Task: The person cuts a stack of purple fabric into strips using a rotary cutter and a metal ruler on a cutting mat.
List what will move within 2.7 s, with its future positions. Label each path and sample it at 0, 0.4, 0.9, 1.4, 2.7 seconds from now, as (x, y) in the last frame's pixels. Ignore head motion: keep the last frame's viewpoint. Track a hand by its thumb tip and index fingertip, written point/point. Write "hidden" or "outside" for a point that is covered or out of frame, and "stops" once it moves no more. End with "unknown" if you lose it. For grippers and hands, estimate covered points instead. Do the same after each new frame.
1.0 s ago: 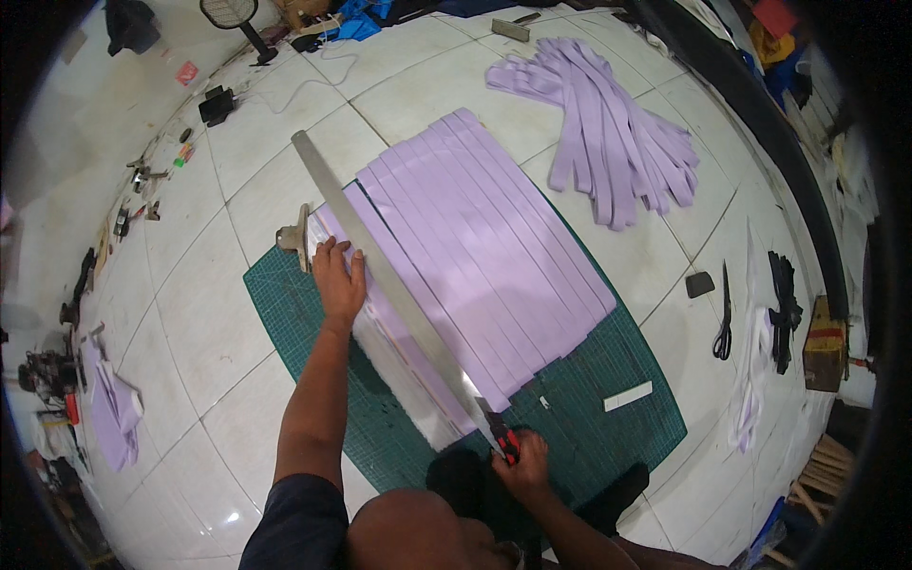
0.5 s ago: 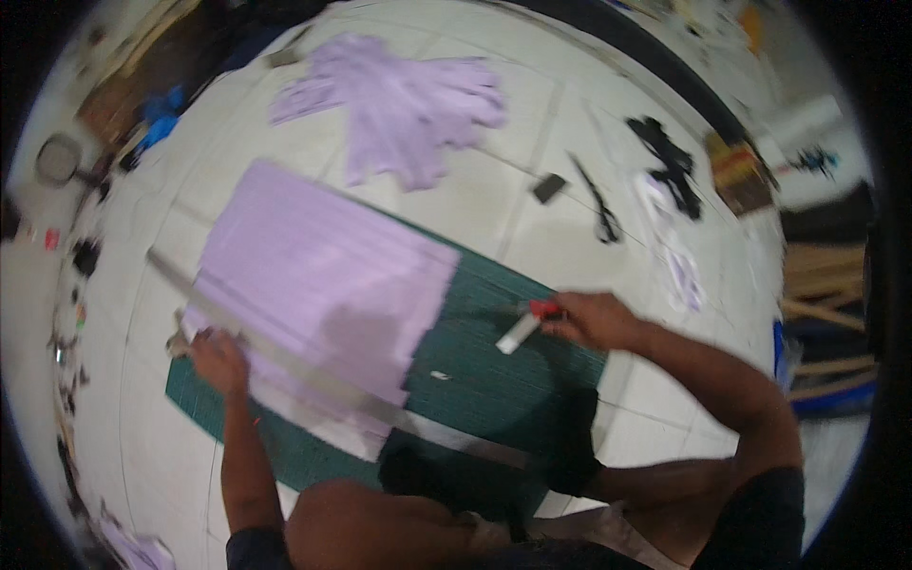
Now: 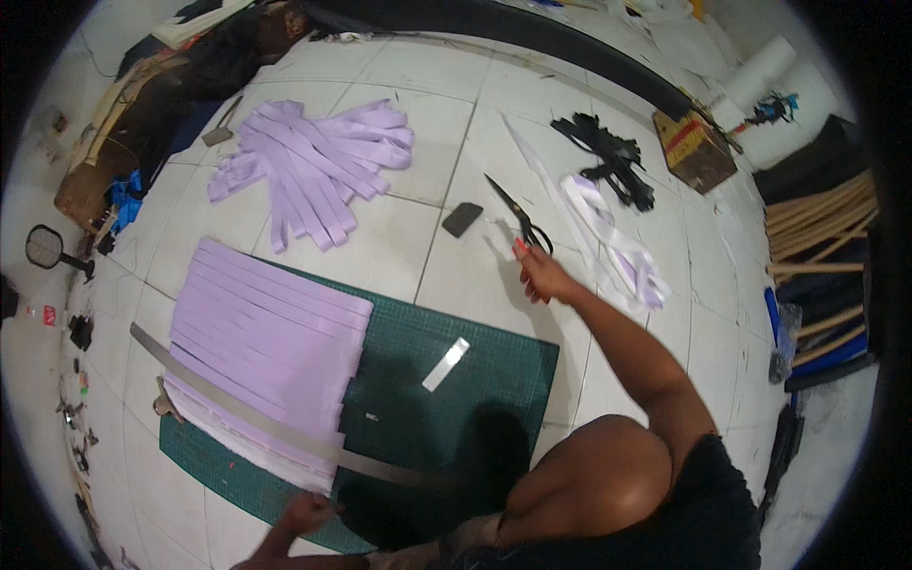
red and black utility knife: (520, 249) (504, 227) (491, 240) (502, 224) (488, 243)
left hand: (339, 509)/(327, 511) (389, 540)/(396, 545) (381, 533)/(384, 538) outside/(384, 564) (378, 552)/(371, 548)
right hand: (522, 248)/(523, 261) (499, 227)/(498, 247) (494, 237)/(498, 253) (505, 230)/(506, 217) (488, 254)/(493, 241)

